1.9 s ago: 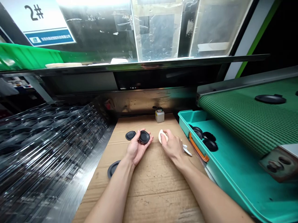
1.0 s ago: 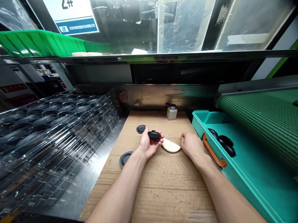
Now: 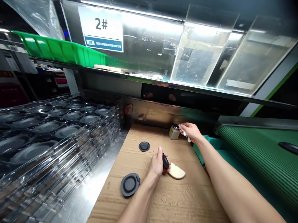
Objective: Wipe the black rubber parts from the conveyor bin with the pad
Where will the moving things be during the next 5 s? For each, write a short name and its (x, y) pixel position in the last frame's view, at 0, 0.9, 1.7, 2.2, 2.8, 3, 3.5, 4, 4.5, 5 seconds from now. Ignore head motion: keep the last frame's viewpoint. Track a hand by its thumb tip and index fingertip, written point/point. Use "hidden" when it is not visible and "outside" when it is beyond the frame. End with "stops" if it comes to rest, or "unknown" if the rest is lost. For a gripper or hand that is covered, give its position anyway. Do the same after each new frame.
black round rubber part: (165, 161) (166, 163) (169, 168) (171, 169) (171, 172) (171, 172) (172, 173) (174, 173) (171, 172) (160, 158)
small twisted white cloth: (186, 134) (179, 127) (170, 161) (180, 174) (176, 165) (177, 164) (181, 171) (184, 174) (183, 174) (197, 179)
left hand: (160, 146)/(167, 155) (161, 146)/(167, 156) (166, 151)/(174, 166) (169, 152)/(175, 168) (171, 154)/(174, 170) (171, 154)/(173, 170) (173, 155)/(176, 171) (175, 156)/(177, 173) (171, 155)/(176, 169) (156, 153)/(166, 156)
right hand: (180, 124)/(179, 126) (179, 126)/(177, 126) (172, 160)/(168, 160) (176, 163)/(173, 165) (174, 164)/(175, 169) (175, 164)/(175, 169) (176, 164)/(177, 171) (177, 165)/(177, 171) (176, 164)/(174, 169) (193, 161)/(191, 159)

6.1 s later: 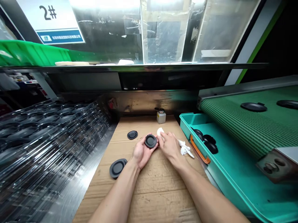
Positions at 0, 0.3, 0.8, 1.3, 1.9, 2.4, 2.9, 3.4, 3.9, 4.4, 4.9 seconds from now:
black round rubber part: (150, 141) (147, 141) (146, 141) (150, 140) (150, 143) (151, 141) (150, 143) (154, 136) (159, 144) (152, 153) (141, 141)
cream half-round wiping pad: (160, 133) (162, 131) (154, 140) (157, 138) (154, 135) (157, 133) (159, 133) (162, 138) stops
left hand: (146, 136)/(151, 133) (142, 136)/(150, 135) (143, 135)/(150, 134) (147, 136)/(152, 132) (150, 136)/(154, 133) (149, 136)/(153, 132) (147, 136)/(152, 134) (156, 138)/(151, 129) (168, 151)/(156, 129) (152, 142)/(151, 145) (146, 146)/(142, 132)
right hand: (159, 139)/(159, 136) (163, 136)/(162, 131) (153, 146)/(153, 136) (154, 146)/(156, 134) (153, 141)/(153, 137) (156, 138)/(159, 136) (158, 137)/(161, 134) (163, 138)/(165, 136) stops

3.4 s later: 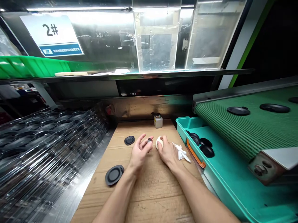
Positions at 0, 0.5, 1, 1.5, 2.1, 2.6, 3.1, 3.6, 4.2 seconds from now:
black round rubber part: (149, 141) (154, 149) (148, 158) (137, 147) (132, 137) (129, 139) (126, 140) stops
black round rubber part: (238, 111) (238, 111) (238, 111) (238, 111) (238, 111) (238, 111) (223, 101) (146, 145) (146, 147)
cream half-round wiping pad: (159, 142) (160, 142) (159, 145) (159, 144) (159, 142) (160, 139) (161, 138) (162, 137) (149, 139)
left hand: (151, 143)/(146, 134) (163, 156)/(150, 134) (148, 147)/(148, 150) (142, 151)/(138, 137) (135, 143)/(135, 133) (182, 114)/(178, 109) (232, 102)/(220, 101) (142, 138)/(147, 137) (144, 139)/(151, 139)

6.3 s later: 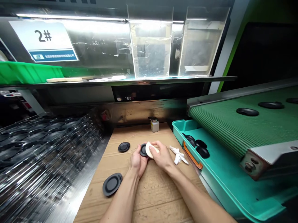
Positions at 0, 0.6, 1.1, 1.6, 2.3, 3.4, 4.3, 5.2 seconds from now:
black round rubber part: (145, 150) (147, 148) (147, 151) (146, 151) (145, 150) (145, 151) (150, 158) (153, 161)
cream half-round wiping pad: (150, 150) (147, 156) (153, 142) (154, 143) (159, 148) (148, 162) stops
small twisted white cloth: (178, 155) (178, 155) (178, 155) (178, 155) (178, 155) (166, 153) (150, 152) (153, 152)
left hand: (141, 144)/(147, 142) (143, 145)/(148, 143) (142, 145)/(148, 143) (143, 145)/(149, 142) (140, 146)/(144, 140) (139, 142)/(148, 143) (146, 145)/(155, 155) (151, 149)/(158, 159)
right hand: (152, 146)/(151, 144) (150, 150)/(149, 150) (151, 146)/(151, 145) (150, 147)/(150, 146) (158, 144)/(158, 143) (160, 144)/(159, 142) (152, 151)/(151, 153) (156, 154)/(158, 159)

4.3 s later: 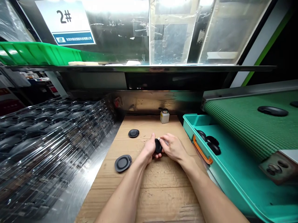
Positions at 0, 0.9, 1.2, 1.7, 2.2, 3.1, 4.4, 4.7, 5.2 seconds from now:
black round rubber part: (158, 146) (161, 149) (162, 149) (162, 151) (161, 149) (152, 140) (158, 144) (161, 146) (163, 149)
small twisted white cloth: (160, 140) (163, 140) (164, 141) (164, 141) (164, 139) (175, 145) (162, 139) stops
left hand: (156, 133)/(164, 144) (161, 138)/(166, 148) (161, 139)/(166, 148) (162, 139)/(166, 151) (161, 139)/(166, 148) (150, 137)/(157, 138) (155, 137)/(163, 141) (159, 137)/(164, 143) (161, 138)/(167, 145)
right hand: (162, 140)/(160, 142) (165, 143)/(166, 148) (167, 144)/(166, 149) (167, 144)/(166, 149) (166, 144)/(165, 149) (173, 134)/(172, 136) (166, 138)/(164, 139) (163, 141)/(162, 143) (164, 142)/(163, 145)

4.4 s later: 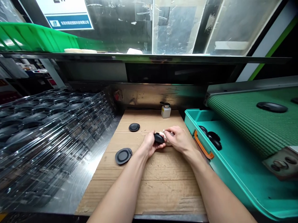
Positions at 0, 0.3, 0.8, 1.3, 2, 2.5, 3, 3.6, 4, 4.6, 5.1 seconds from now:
black round rubber part: (159, 138) (162, 141) (163, 143) (151, 133) (153, 132) (154, 131) (155, 133) (152, 132) (152, 129) (151, 128) (149, 130)
cream half-round wiping pad: (162, 134) (162, 134) (162, 134) (162, 134) (160, 128) (167, 125) (161, 132) (172, 125) (170, 130) (163, 137) (162, 138)
small twisted white cloth: (163, 133) (161, 133) (163, 133) (174, 138) (191, 145) stops
left hand: (156, 131)/(163, 135) (160, 131)/(165, 137) (162, 132)/(168, 139) (149, 125)/(156, 128) (154, 127)/(160, 126) (151, 126)/(156, 125) (153, 127)/(157, 126) (149, 127)/(155, 126) (147, 125)/(153, 123) (145, 125)/(156, 125) (146, 126)/(156, 126)
right hand: (166, 132)/(164, 133) (164, 135)/(162, 137) (164, 137)/(163, 139) (173, 132)/(173, 133) (156, 136)/(154, 130) (163, 130)/(166, 122) (160, 140)/(159, 140) (169, 130)/(168, 124) (165, 134)/(167, 126) (160, 144)/(162, 132) (158, 144)/(159, 135)

